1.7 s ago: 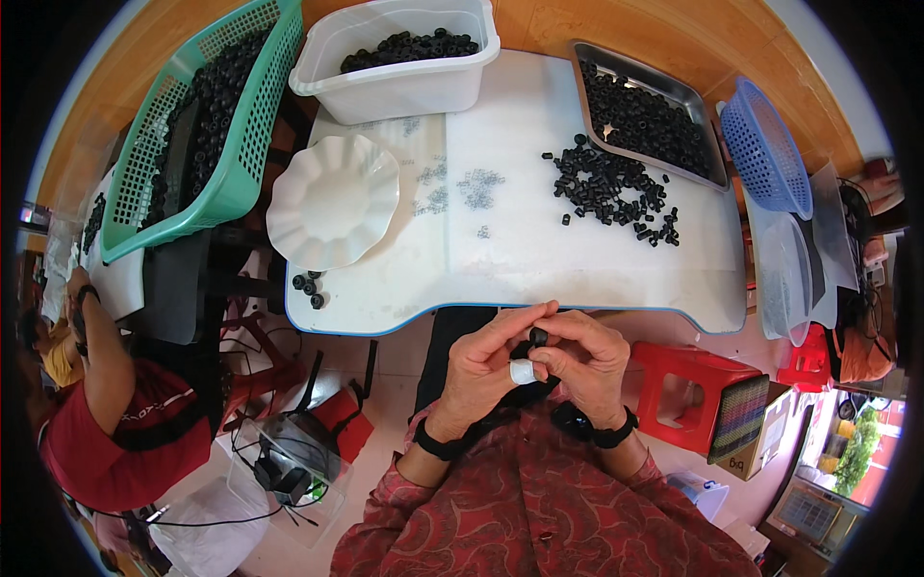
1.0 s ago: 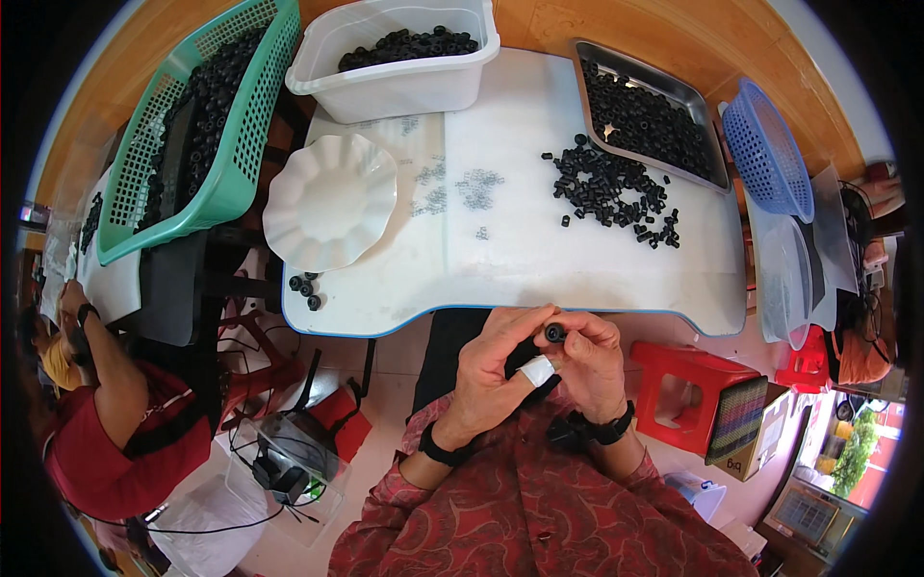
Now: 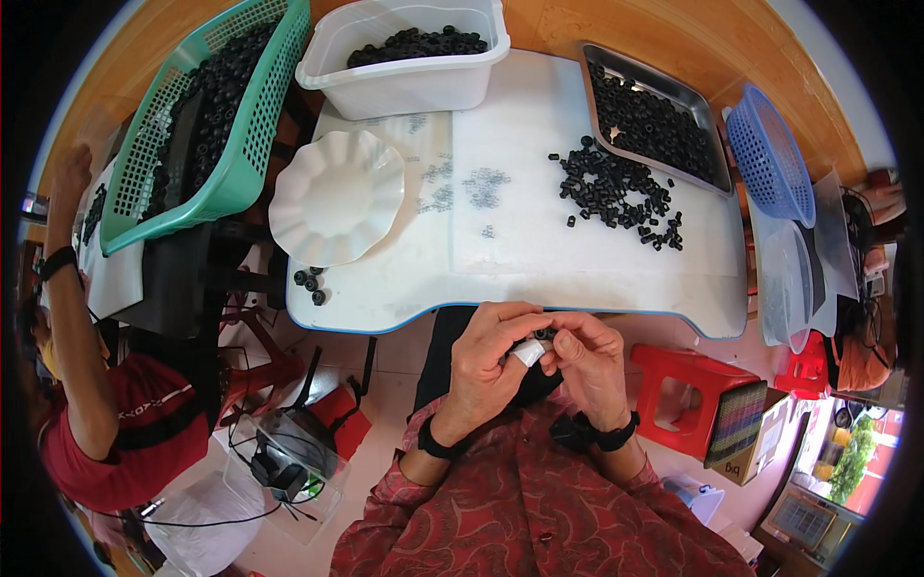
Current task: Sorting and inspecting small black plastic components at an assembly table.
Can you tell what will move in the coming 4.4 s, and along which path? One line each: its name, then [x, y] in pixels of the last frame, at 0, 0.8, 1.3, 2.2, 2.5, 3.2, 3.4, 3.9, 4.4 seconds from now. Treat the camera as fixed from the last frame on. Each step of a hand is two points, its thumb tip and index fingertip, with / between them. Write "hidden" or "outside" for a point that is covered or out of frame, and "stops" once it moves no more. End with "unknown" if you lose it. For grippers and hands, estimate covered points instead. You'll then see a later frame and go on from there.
round black plastic cap: [543, 335] [525, 325] [504, 316] hidden hidden [528, 314] [531, 314] [505, 318] [496, 317]
small black cylindrical insert: [550, 333] [546, 329] [535, 288] [530, 267] stops
left hand: [528, 342]/[546, 316] [525, 342]/[526, 309] [492, 324]/[501, 303] [506, 328]/[515, 307] [505, 329]/[517, 308] [515, 316]/[526, 296] [516, 314]/[528, 296] [491, 318]/[502, 302] [483, 317]/[494, 302]
right hand: [564, 335]/[549, 321] [559, 333]/[551, 321] [547, 292]/[547, 286] [539, 316]/[519, 306] [554, 316]/[526, 306] [560, 330]/[551, 311] [561, 322]/[555, 307] [516, 267]/[514, 258] [515, 218]/[511, 206]

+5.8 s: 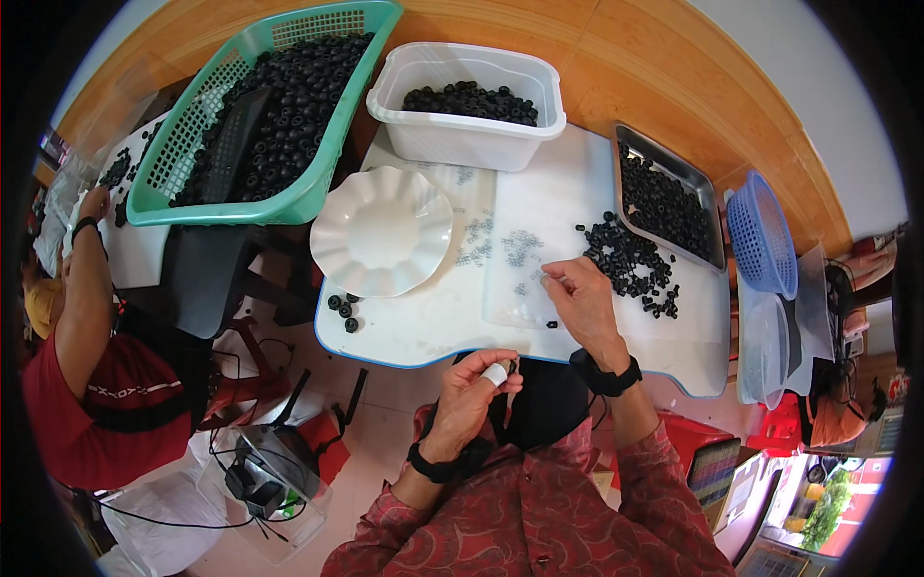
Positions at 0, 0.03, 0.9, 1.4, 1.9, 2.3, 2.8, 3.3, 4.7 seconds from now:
round black plastic cap: [513, 366] [513, 367] [534, 356] [535, 361] [528, 367] [528, 364] [528, 364] stops
small black cylindrical insert: [552, 325] [552, 325] [552, 325] [552, 325] [552, 325] [552, 325] [552, 325] [550, 342] [545, 358]
tiny metal spring: [543, 273] [543, 273] [551, 359] [542, 361] hidden hidden hidden hidden hidden
left hand: [503, 368]/[512, 353] [503, 369]/[512, 354] [520, 359]/[534, 342] [523, 362]/[532, 346] [520, 369]/[532, 354] [517, 365]/[530, 351] [514, 363]/[529, 347] [524, 365]/[536, 346] [519, 358]/[533, 344]
right hand: [550, 281]/[549, 270] [549, 280]/[549, 270] [561, 354]/[558, 345] [550, 366]/[548, 356] [539, 375]/[542, 368] [539, 368]/[542, 363] [562, 337]/[563, 321] [555, 350]/[556, 337] [550, 362]/[552, 351]

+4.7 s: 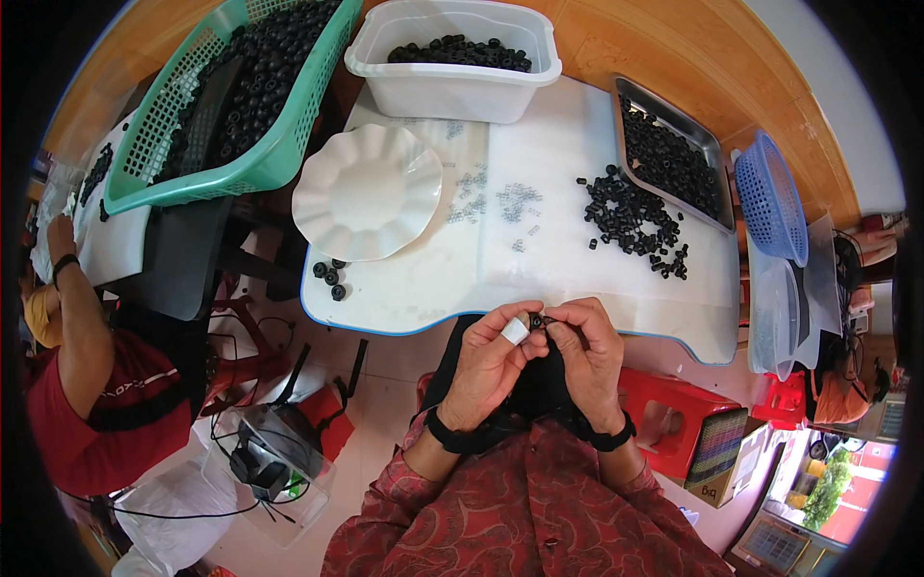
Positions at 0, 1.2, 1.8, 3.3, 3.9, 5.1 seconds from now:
right hand: [553, 324]/[555, 313] [553, 328]/[553, 317] [553, 327]/[552, 318] [551, 329]/[553, 319] [548, 339]/[546, 326] [537, 345]/[539, 335]

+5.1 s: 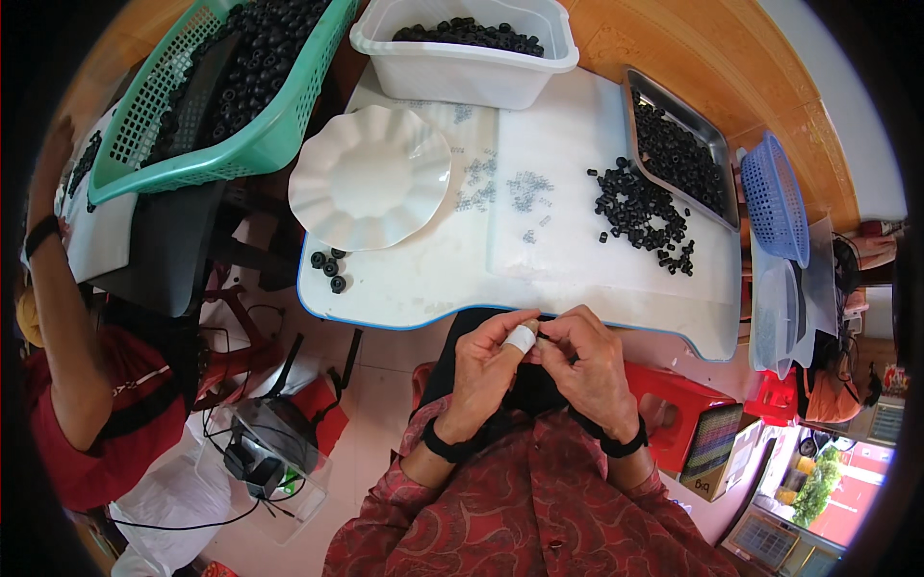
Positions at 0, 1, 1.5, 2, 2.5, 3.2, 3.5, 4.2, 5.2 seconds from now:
round black plastic cap: hidden hidden [532, 326] [538, 336] [538, 335] hidden hidden [574, 359] [574, 355]
left hand: [528, 330]/[535, 313] [536, 340]/[543, 317] [524, 336]/[536, 312] [530, 345]/[542, 315] [535, 343]/[544, 314] [539, 344]/[550, 318] [544, 351]/[556, 322] [572, 386]/[580, 339] [582, 376]/[584, 339]
right hand: [546, 341]/[549, 330] [549, 346]/[548, 331] [555, 339]/[557, 318] [516, 358]/[537, 307] [521, 350]/[539, 302] [551, 336]/[542, 299] [556, 346]/[546, 305] [561, 367]/[569, 318] [567, 363]/[566, 326]

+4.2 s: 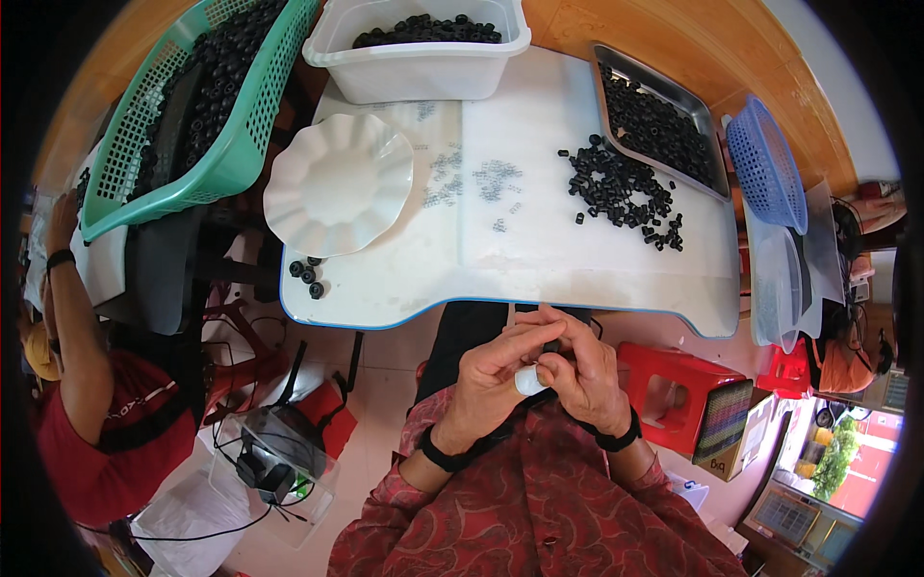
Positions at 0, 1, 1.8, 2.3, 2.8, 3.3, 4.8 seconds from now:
round black plastic cap: [553, 346] [551, 343] [557, 334] [575, 336] [568, 336] [550, 331] [546, 332]
left hand: [552, 375]/[558, 326] [562, 364]/[561, 326] [568, 353]/[542, 302] [566, 354]/[561, 304] [561, 349]/[561, 307] [550, 341]/[558, 312] [533, 331]/[546, 308]
right hand: [541, 355]/[545, 305] [544, 351]/[543, 313] [572, 333]/[553, 309] [598, 337]/[570, 316] [590, 341]/[569, 320] [565, 341]/[561, 331] [555, 342]/[560, 332]

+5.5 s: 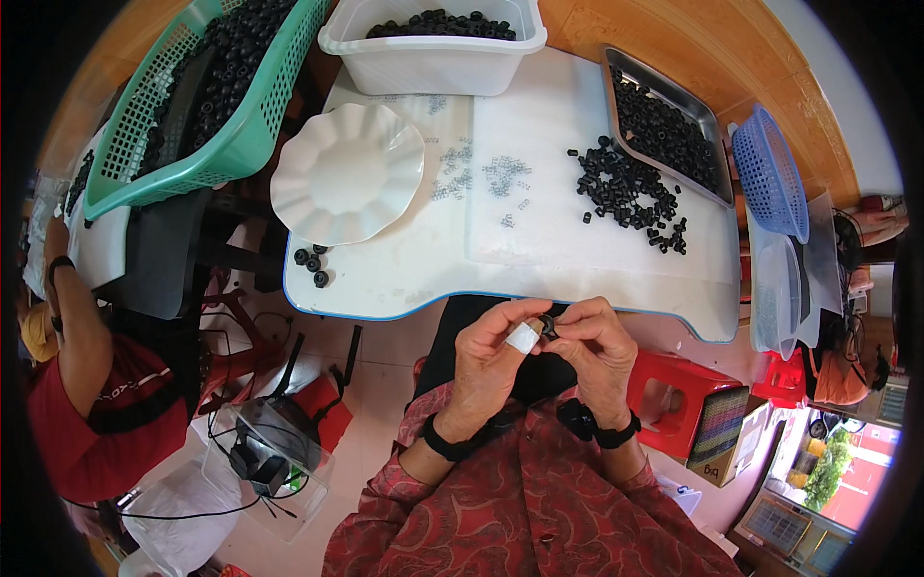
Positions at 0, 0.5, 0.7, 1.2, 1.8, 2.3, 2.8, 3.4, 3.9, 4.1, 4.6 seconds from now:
round black plastic cap: [546, 326] [546, 330] [548, 332] [555, 334] [567, 347] [566, 343] [561, 349] [579, 339] [591, 347] stops
left hand: [536, 327]/[544, 306] [535, 329]/[533, 308] [533, 326]/[533, 305] [547, 337]/[545, 300] [571, 387]/[575, 317] [573, 382]/[570, 311] [572, 378]/[574, 318] [573, 368]/[579, 309] [569, 353]/[582, 318] [568, 351]/[580, 316] [585, 371]/[597, 336]
right hand: [549, 347]/[561, 332] [544, 355]/[549, 308] [543, 352]/[547, 310] [547, 354]/[555, 316] [559, 362]/[567, 331] [562, 361]/[564, 330] [560, 364]/[564, 336] [586, 352]/[579, 325] [581, 367]/[591, 327] [576, 370]/[590, 334] [594, 368]/[609, 350]

